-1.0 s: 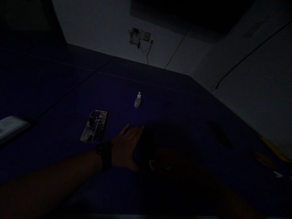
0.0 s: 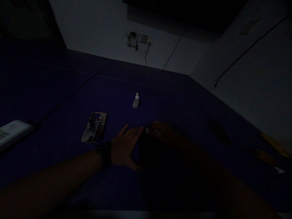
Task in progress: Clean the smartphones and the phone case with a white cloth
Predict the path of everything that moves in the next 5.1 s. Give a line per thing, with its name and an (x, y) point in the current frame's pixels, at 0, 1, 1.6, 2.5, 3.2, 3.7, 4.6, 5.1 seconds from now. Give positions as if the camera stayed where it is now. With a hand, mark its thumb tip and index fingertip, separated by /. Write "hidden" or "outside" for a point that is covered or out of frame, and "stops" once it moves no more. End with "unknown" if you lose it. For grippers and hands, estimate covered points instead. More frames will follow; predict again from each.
white cloth: (149, 131) (153, 158) (152, 147) (142, 149) (145, 133) (144, 154) (150, 147) (161, 164)
right hand: (148, 133)/(151, 135) (152, 156)/(153, 158) (153, 151)/(149, 152) (145, 151)/(141, 153) (147, 136)/(143, 138) (147, 155)/(143, 157) (152, 149)/(148, 151) (161, 170)/(156, 161)

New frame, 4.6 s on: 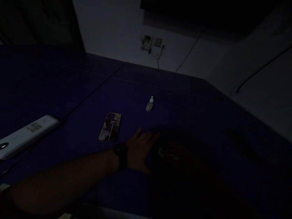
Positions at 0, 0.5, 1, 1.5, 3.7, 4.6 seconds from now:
white cloth: (163, 153) (175, 173) (180, 146) (174, 145) (176, 160) (146, 151)
left hand: (157, 178)/(161, 134) (157, 173)/(158, 134) (151, 165)/(150, 141) (150, 163)/(149, 143) (152, 166)/(147, 143) (151, 166)/(147, 144)
right hand: (166, 155)/(161, 157) (175, 179)/(170, 169) (181, 149)/(175, 146) (176, 151)/(173, 152) (175, 155)/(173, 160) (146, 156)/(141, 151)

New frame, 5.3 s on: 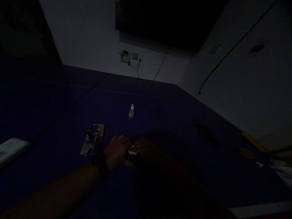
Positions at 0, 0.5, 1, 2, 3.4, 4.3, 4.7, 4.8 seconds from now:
black smartphone: (141, 158) (140, 155) (144, 154) (156, 150) (149, 162) stops
white cloth: (132, 151) (138, 147) (169, 138) (171, 138) (160, 148) (157, 150) (156, 146) (160, 159)
left hand: (136, 171)/(131, 149) (135, 171)/(132, 148) (138, 170)/(138, 143) (155, 165)/(160, 145) (155, 181)/(154, 146) stops
right hand: (134, 155)/(129, 153) (143, 150)/(136, 146) (171, 136)/(165, 137) (172, 134)/(166, 133) (166, 152)/(157, 151) (164, 155)/(156, 155) (163, 150)/(156, 150) (167, 164)/(160, 163)

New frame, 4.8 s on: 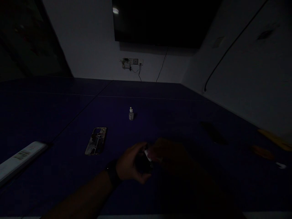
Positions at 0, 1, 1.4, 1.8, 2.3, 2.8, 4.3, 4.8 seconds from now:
white cloth: (148, 155) (151, 168) (151, 164) (150, 163) (155, 145) (148, 147) (151, 154) (149, 140)
left hand: (149, 179)/(149, 146) (151, 182)/(150, 147) (151, 182)/(150, 147) (151, 184)/(151, 148) (152, 155)/(147, 137) (151, 172)/(149, 139) (149, 192)/(141, 133) (148, 193)/(143, 133)
right hand: (154, 160)/(148, 159) (156, 174)/(154, 172) (156, 171)/(153, 168) (156, 168)/(151, 166) (152, 159)/(149, 139) (148, 188)/(146, 141) (149, 180)/(146, 141) (149, 142)/(144, 139)

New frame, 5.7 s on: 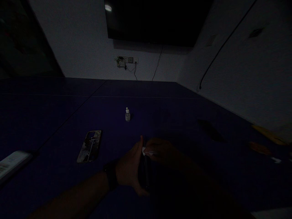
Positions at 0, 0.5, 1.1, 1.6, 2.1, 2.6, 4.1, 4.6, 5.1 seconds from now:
white cloth: (146, 151) (147, 155) (149, 146) (147, 160) (148, 171) (148, 169) (149, 180) (155, 173) (158, 158)
left hand: (147, 206)/(142, 137) (148, 207)/(142, 138) (146, 208)/(143, 138) (145, 208)/(143, 139) (147, 208)/(144, 138) (146, 208)/(147, 140) (147, 208)/(150, 144) (151, 197)/(145, 139) (144, 189)/(154, 146)
right hand: (146, 154)/(143, 155) (146, 155)/(144, 157) (146, 149)/(143, 150) (146, 163)/(144, 164) (148, 173)/(145, 175) (147, 172)/(144, 173) (149, 184)/(144, 186) (154, 195)/(147, 170) (147, 185)/(150, 149)

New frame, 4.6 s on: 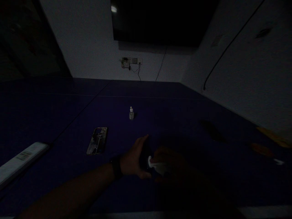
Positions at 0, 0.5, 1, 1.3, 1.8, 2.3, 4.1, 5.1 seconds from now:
black smartphone: (146, 157) (150, 156) (147, 157) (148, 159) (147, 159) (148, 159) (147, 148) hidden
white cloth: (156, 165) (160, 151) (156, 145) (152, 142) (152, 154) (152, 143) (155, 160) (149, 154)
left hand: (152, 185)/(148, 135) (147, 176)/(156, 142) (152, 176)/(155, 150) (153, 176)/(156, 150) (153, 178)/(155, 153) (153, 179)/(156, 150) (153, 164)/(150, 145) unknown
right hand: (155, 183)/(149, 162) (149, 174)/(153, 143) (156, 142)/(149, 138) (158, 148)/(149, 145) (162, 161)/(152, 154) (159, 150)/(152, 147) (154, 159)/(143, 155) (160, 163)/(147, 157)

